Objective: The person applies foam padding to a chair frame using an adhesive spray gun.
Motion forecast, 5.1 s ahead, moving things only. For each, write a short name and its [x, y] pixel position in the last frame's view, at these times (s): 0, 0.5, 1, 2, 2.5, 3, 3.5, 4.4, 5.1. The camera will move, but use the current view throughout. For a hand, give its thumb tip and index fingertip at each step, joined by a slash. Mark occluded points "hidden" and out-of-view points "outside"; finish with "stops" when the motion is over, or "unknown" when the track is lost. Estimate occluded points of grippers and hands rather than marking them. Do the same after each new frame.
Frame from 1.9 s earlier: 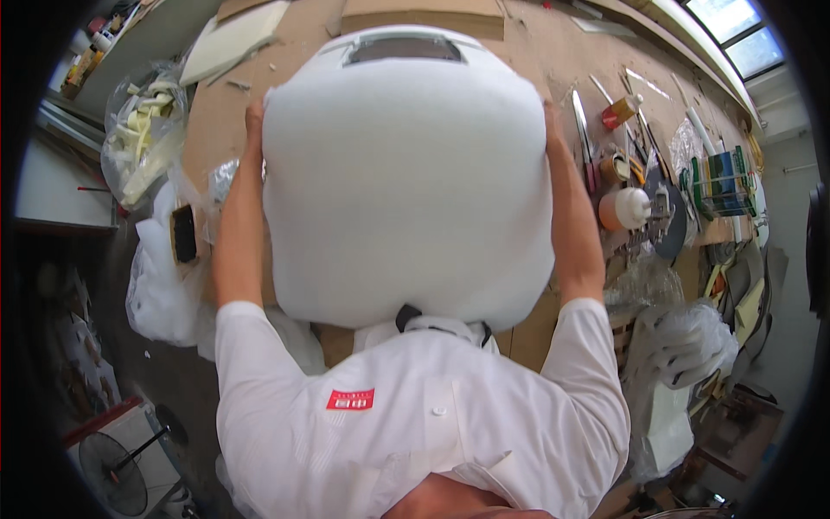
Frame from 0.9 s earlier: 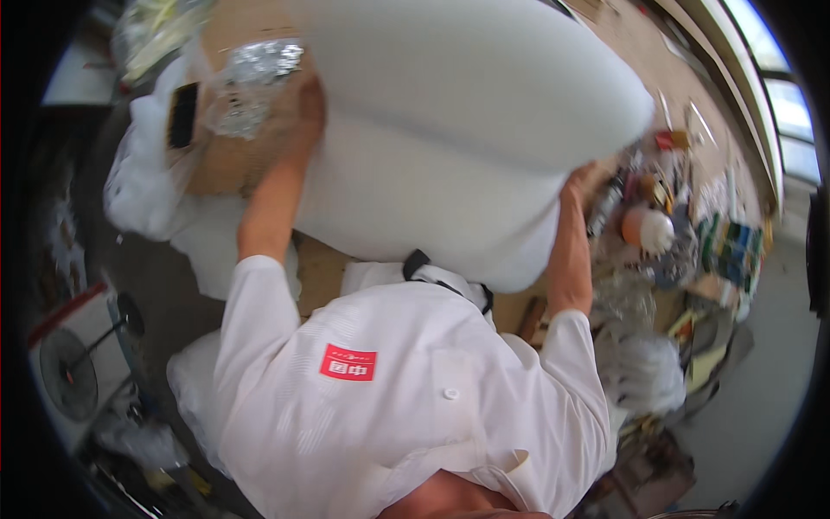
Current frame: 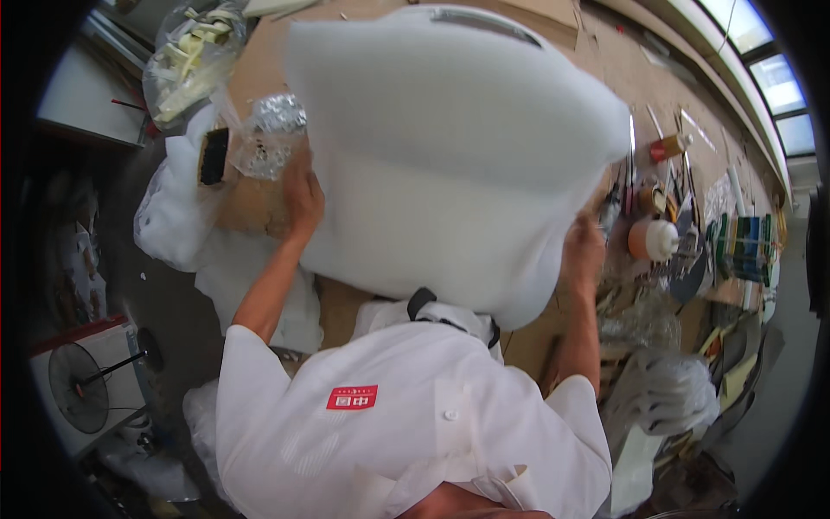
white foam chair shell: [447, 162] [448, 152] [456, 157] [457, 100] [474, 164] [489, 169] [490, 168] [524, 153] [488, 144]
white padding sheet: [447, 169] [453, 161] [470, 163] [340, 47] [542, 41] [623, 62] [616, 52] [625, 59] [635, 52]
left hand: [318, 172]/[314, 153] [383, 16]/[382, 36] [356, 6]/[364, 12] [308, 158]/[320, 132] [512, 261]/[530, 250] [431, 299]/[453, 286] [406, 252]/[421, 225] [447, 252]/[456, 222] [446, 276]/[446, 237]
right hand: [581, 228]/[580, 219] [584, 71]/[593, 94] [636, 97]/[619, 104] [576, 166]/[575, 147] [579, 241]/[570, 213] [510, 298]/[530, 294] [497, 312]/[517, 303] [486, 344]/[493, 341] [551, 362]/[562, 359]

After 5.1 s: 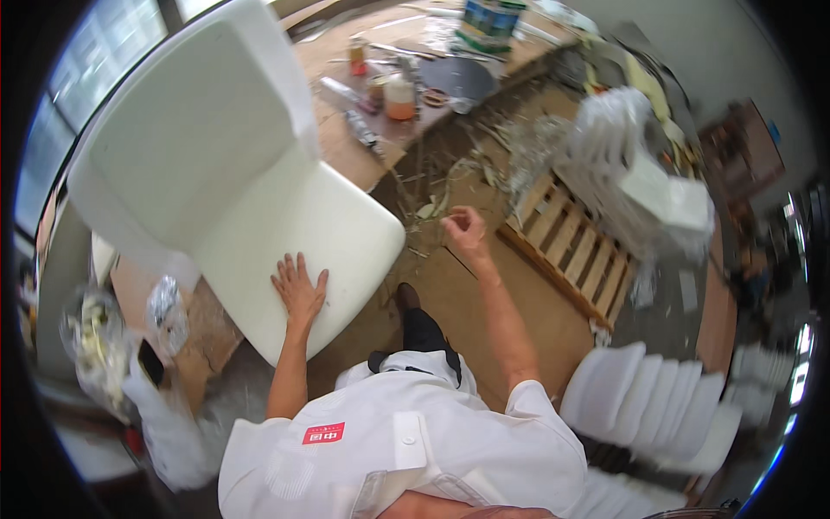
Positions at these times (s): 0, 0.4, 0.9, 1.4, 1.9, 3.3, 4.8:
white foam chair shell: [246, 188] [241, 205] stops
white padding sheet: [272, 58] [279, 84] [282, 82] [282, 82] [177, 210] [178, 227] [110, 215]
adhesive spray gun with plastic cup: [399, 91] [399, 91] [395, 92] [397, 89] [216, 199] [181, 277] [159, 154]
left hand: [323, 274]/[295, 257] [323, 280]/[293, 271] [325, 283]/[295, 272] [184, 290]/[159, 300] [212, 280]/[213, 283] [209, 279]/[210, 280] [75, 165]/[80, 160]
right hand: [444, 221]/[452, 211] [415, 114]/[430, 90] [402, 79]/[402, 76] [428, 56]/[421, 48] [223, 160]/[226, 148] [168, 263]/[176, 256] [132, 106]/[147, 111]

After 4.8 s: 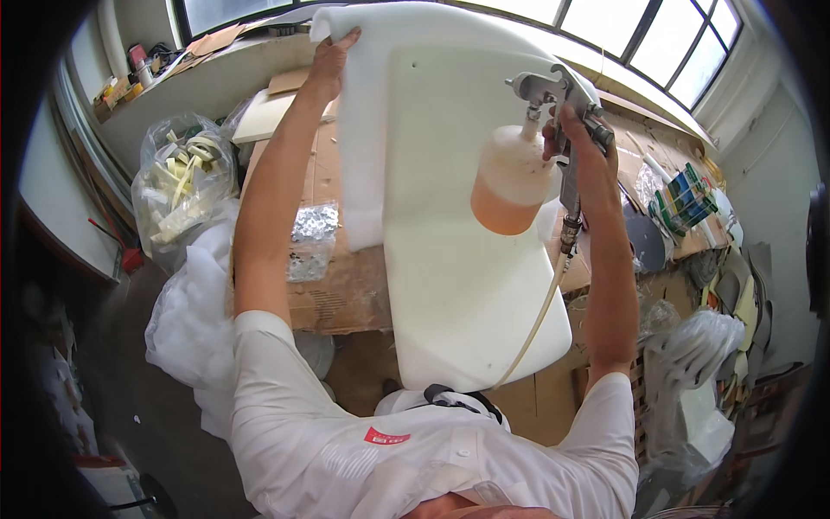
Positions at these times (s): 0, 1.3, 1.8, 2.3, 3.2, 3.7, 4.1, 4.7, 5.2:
white padding sheet: [366, 117] [452, 113] [582, 153] [572, 181] [572, 181] [572, 181] [572, 181] [572, 181] [370, 188]
adhesive spray gun with plastic cup: [525, 158] [679, 228] [675, 222] [663, 193] [618, 267] [627, 273] [615, 224] stops
left hand: [361, 28]/[361, 29] [522, 223]/[514, 208] [541, 252]/[540, 245] [456, 314]/[450, 302] [430, 339]/[409, 321] [427, 342]/[407, 323] [427, 342]/[408, 323] [389, 304]/[386, 306] [353, 226]/[341, 209]
right hand: [565, 105]/[554, 117] [694, 202]/[678, 198] [678, 217]/[670, 205] [665, 174]/[657, 170] [617, 252]/[614, 253] [641, 253]/[630, 254] [625, 221]/[623, 222] [659, 174]/[657, 162] [338, 175]/[303, 146]

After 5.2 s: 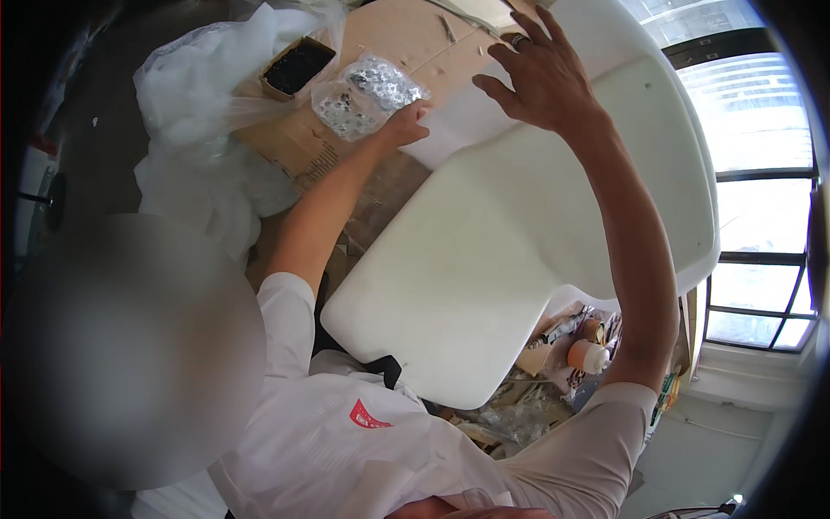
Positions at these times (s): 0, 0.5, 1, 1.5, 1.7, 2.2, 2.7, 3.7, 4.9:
white padding sheet: [467, 117] [573, 62] [587, 99] [559, 74] [561, 51] [655, 59] [637, 44] [597, 80] [685, 117]
left hand: [424, 129]/[429, 106] [428, 143]/[438, 129] [458, 184]/[467, 174] [502, 73]/[502, 92] [591, 9]/[609, 48] [669, 28]/[674, 38] [685, 47]/[692, 46] [583, 21]/[592, 20] unknown
right hand: [486, 79]/[489, 19] [506, 90]/[506, 88] [549, 168]/[551, 169] [552, 168]/[547, 160] [688, 155]/[692, 143] [732, 159]/[754, 141] [725, 133]/[724, 102] [676, 192]/[700, 178] [716, 288]/[720, 279]

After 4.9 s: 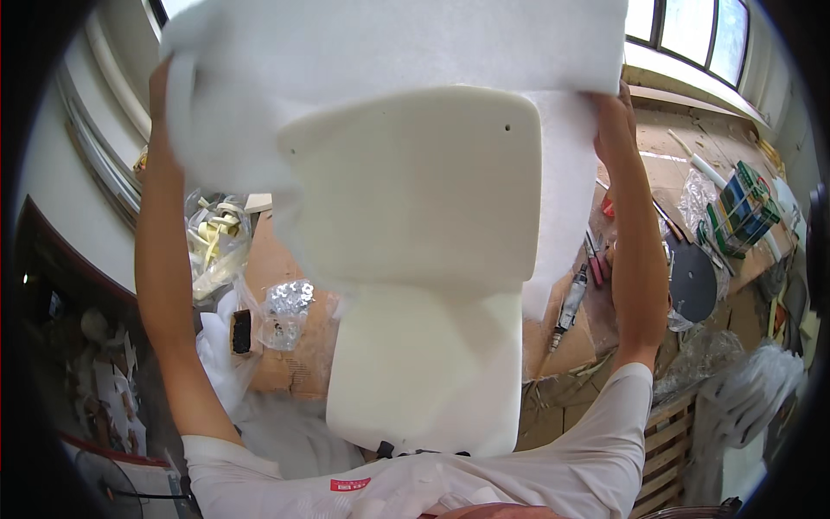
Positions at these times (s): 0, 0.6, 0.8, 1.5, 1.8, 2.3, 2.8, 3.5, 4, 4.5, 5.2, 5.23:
white padding sheet: [402, 58] [423, 158] [344, 199] [441, 179] [410, 190] [415, 201] [412, 158] [403, 172] [392, 172] [417, 162] [441, 196] [417, 210]
strip of white padding: hidden hidden hidden hidden hidden hidden hidden hidden hidden hidden [423, 328] [422, 383]
left hand: [190, 59]/[215, 46] [353, 158]/[349, 133] [547, 146]/[587, 21] [495, 103]/[525, 101] [449, 107]/[458, 111] [499, 191]/[537, 181] [493, 230]/[498, 229] [497, 261]/[499, 261] [382, 290]/[377, 289] [282, 168]/[288, 154] [319, 122]/[320, 117] [319, 122]/[320, 117]
right hand: [573, 86]/[566, 76] [535, 132]/[522, 117] [521, 106]/[508, 96] [557, 174]/[566, 159] [493, 208]/[491, 200] [546, 240]/[555, 215] [497, 277]/[497, 271] [504, 282]/[501, 277] [460, 298]/[472, 277] [300, 169]/[256, 128] [402, 331]/[399, 330] [407, 361]/[408, 361]

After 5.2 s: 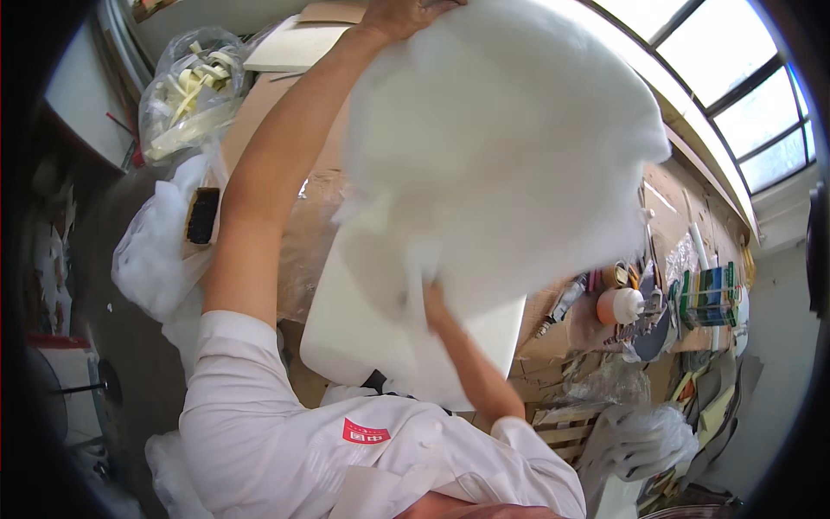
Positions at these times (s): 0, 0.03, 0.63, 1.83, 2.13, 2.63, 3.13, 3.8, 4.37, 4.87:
white padding sheet: [499, 149] [468, 151] [483, 141] [478, 132] [478, 132] [478, 132] [478, 132] [482, 101] [479, 102] [486, 108]
strip of white padding: [418, 272] [395, 328] [315, 345] [151, 254] [192, 243] hidden hidden hidden hidden hidden
left hand: [418, 7]/[417, 2] [416, 7]/[416, 2] [511, 238]/[533, 205] [146, 259]/[142, 248] [186, 252]/[187, 247] [187, 258]/[197, 244] [184, 147]/[195, 134] outside/[398, 1] outside [478, 9]/outside
right hand: [396, 270]/[388, 266] [388, 302]/[383, 299] [310, 334]/[303, 322] [380, 278]/[392, 263] [391, 283]/[398, 269] [391, 289]/[397, 276] [465, 108]/[511, 76] [433, 34]/[437, 29] [495, 113]/[517, 109] [432, 177]/[435, 180]

